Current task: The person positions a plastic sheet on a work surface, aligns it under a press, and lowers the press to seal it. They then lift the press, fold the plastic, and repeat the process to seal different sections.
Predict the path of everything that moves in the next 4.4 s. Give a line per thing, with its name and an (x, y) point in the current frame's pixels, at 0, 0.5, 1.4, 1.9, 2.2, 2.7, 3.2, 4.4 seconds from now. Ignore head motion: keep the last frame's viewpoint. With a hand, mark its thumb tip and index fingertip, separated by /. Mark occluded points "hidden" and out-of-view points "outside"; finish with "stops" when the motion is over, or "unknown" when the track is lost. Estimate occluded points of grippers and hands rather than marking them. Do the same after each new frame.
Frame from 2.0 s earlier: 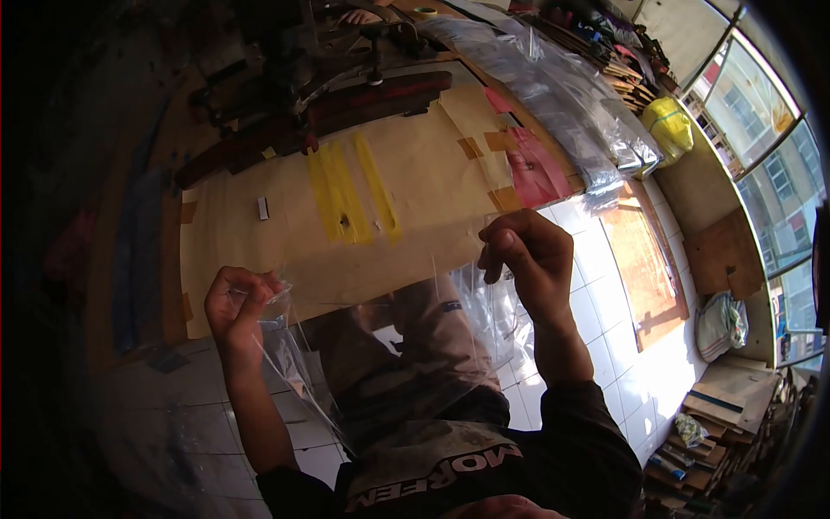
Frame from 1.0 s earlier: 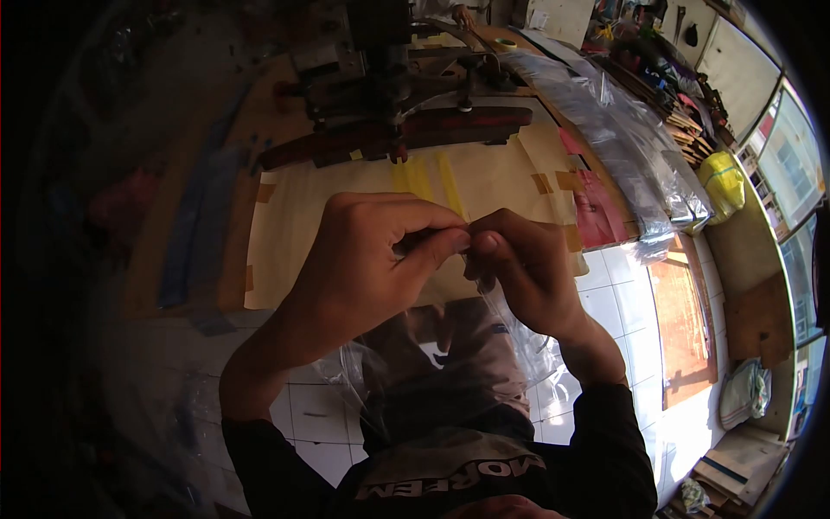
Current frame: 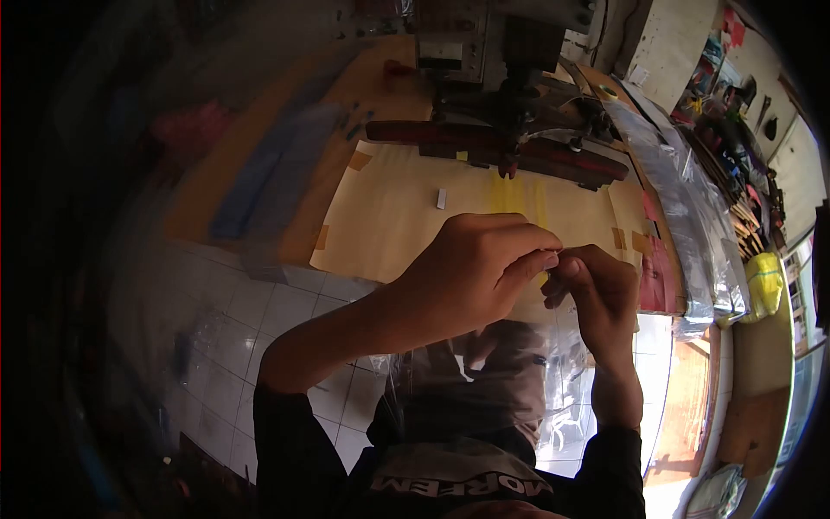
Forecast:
clear plastic sheet: (486, 370) (475, 357) (511, 356) (507, 364) (505, 364) (510, 370) (514, 377) (510, 370)
left hand: (547, 269)/(555, 240) (389, 274)/(399, 223) (438, 273)/(435, 260) (447, 271)/(451, 256) (450, 275)/(444, 254) (452, 274)/(460, 267) (450, 286)/(461, 287) (456, 282)/(462, 268)
right hand: (567, 255)/(550, 264) (671, 245)/(645, 252) (716, 280)/(693, 271) (701, 304)/(677, 295) (693, 308)/(670, 302) (699, 326)/(673, 319) (697, 328)/(674, 319) (686, 323)/(670, 316)

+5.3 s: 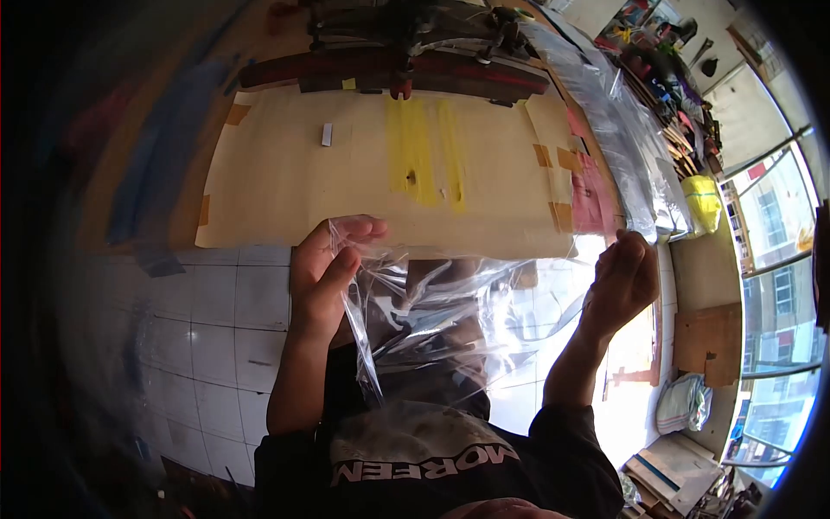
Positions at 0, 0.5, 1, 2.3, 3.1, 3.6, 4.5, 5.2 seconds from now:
clear plastic sheet: (460, 314) (474, 317) (481, 317) (421, 315) (432, 297) (462, 248) (438, 215) (439, 177)
left hand: (352, 247)/(361, 216) (325, 225)/(339, 240) (314, 226)/(325, 238) (306, 227)/(331, 227) (317, 146)/(330, 153) (374, 84)/(383, 94) (361, 106)/(357, 104) (361, 98)/(359, 95)
right hand: (636, 238)/(617, 229) (626, 231)/(609, 226) (623, 235)/(607, 229) (636, 233)/(614, 227) (619, 176)/(604, 182) (608, 119)/(597, 130) (530, 126)/(525, 129) (520, 110)/(520, 108)

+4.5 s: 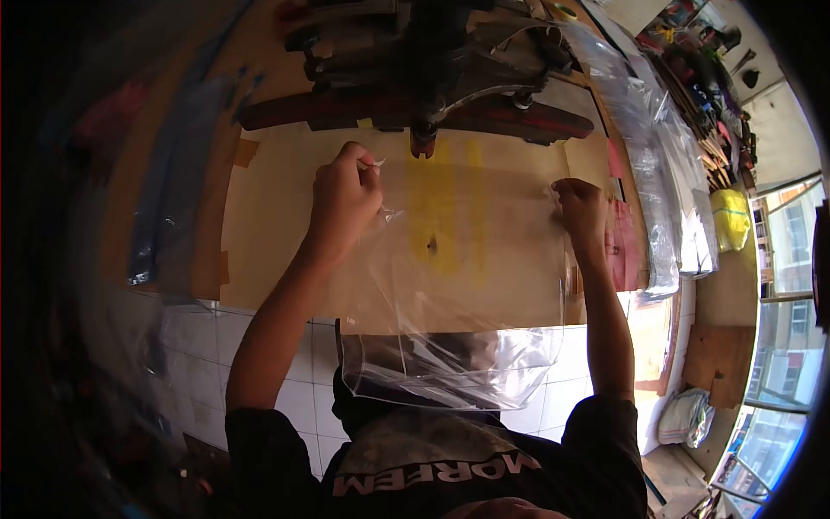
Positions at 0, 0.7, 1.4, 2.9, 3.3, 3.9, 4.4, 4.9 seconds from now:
clear plastic sheet: (456, 288) (460, 250) (447, 243) (451, 237) stops
left hand: (376, 167)/(372, 163) (377, 148)/(375, 146) (376, 141)/(370, 142) (380, 133)/(363, 138) stops
right hand: (565, 182)/(560, 181) (557, 158)/(557, 154) (551, 156)/(552, 156) (551, 152)/(557, 153) (550, 152)/(557, 154) (552, 152)/(556, 153) (557, 154)/(555, 161) (556, 152)/(554, 164)

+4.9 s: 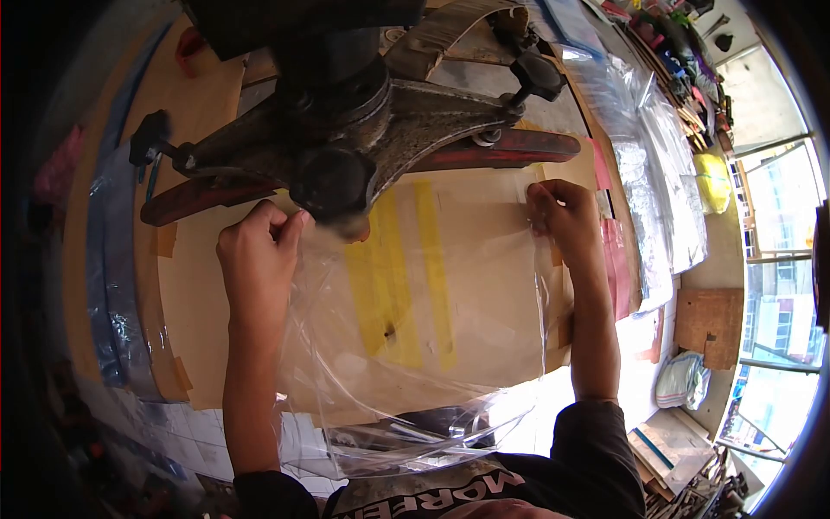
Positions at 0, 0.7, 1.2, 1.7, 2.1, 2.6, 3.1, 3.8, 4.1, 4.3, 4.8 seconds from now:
clear plastic sheet: (412, 327) (416, 335) (432, 417) (424, 476) (430, 463) (439, 456) (418, 418) (407, 336) (403, 337) (403, 340) (400, 333)
left hand: (302, 210)/(281, 225) (302, 216)/(282, 211) (314, 331)/(319, 333) (269, 410)/(279, 396) (237, 334)/(258, 336) (235, 332)/(249, 330) (260, 292)/(266, 298) (286, 220)/(277, 224) (292, 223)/(277, 221) (285, 233)/(282, 229) (285, 229)/(290, 218)
right hand: (534, 183)/(531, 195) (541, 187)/(539, 195) (628, 278)/(621, 276) (675, 341)/(663, 339) (659, 332)/(648, 327) (653, 339)/(639, 336) (601, 282)/(583, 285) (525, 194)/(519, 187) (521, 200)/(517, 195) (520, 195)/(519, 191) (517, 192)/(513, 187)

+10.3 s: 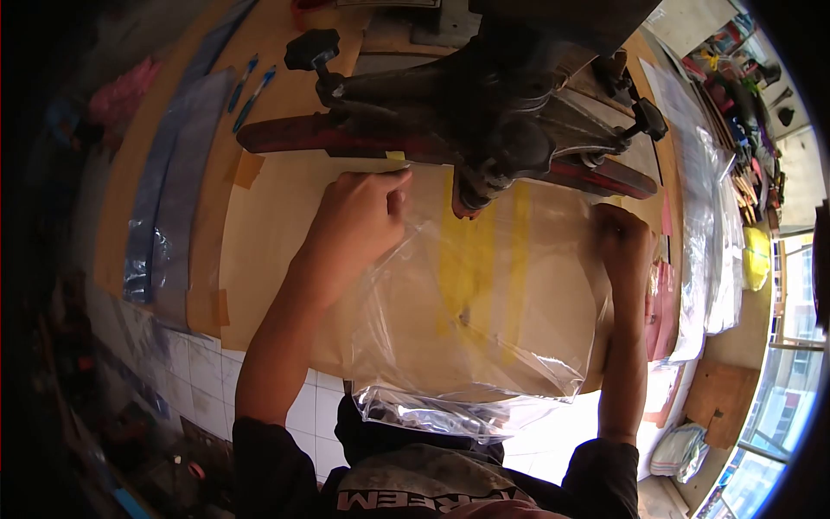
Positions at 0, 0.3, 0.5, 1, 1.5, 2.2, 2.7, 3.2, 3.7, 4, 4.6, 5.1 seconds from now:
clear plastic sheet: (477, 309) (476, 309) (476, 309) (485, 308) (483, 329) (483, 329) (483, 329) (483, 329) (483, 329) (483, 329) (482, 311) (478, 298)
left hand: (395, 189)/(407, 171) (396, 186)/(407, 171) (396, 187)/(407, 173) (385, 205)/(392, 183) (234, 292)/(239, 280) (230, 295)/(235, 281) (231, 296)/(235, 282) (233, 296)/(236, 281) (233, 296)/(236, 283) (232, 297)/(235, 283) (386, 191)/(372, 191) (409, 172)/(382, 160)
right hand: (612, 217)/(603, 205) (612, 216)/(603, 205) (610, 216)/(603, 205) (615, 221)/(607, 213) (691, 338)/(667, 346) (687, 338)/(670, 338) (687, 336)/(667, 340) (685, 333)/(671, 331) (687, 336)/(668, 337) (687, 336)/(670, 336) (610, 247)/(616, 238) (611, 218)/(611, 224)

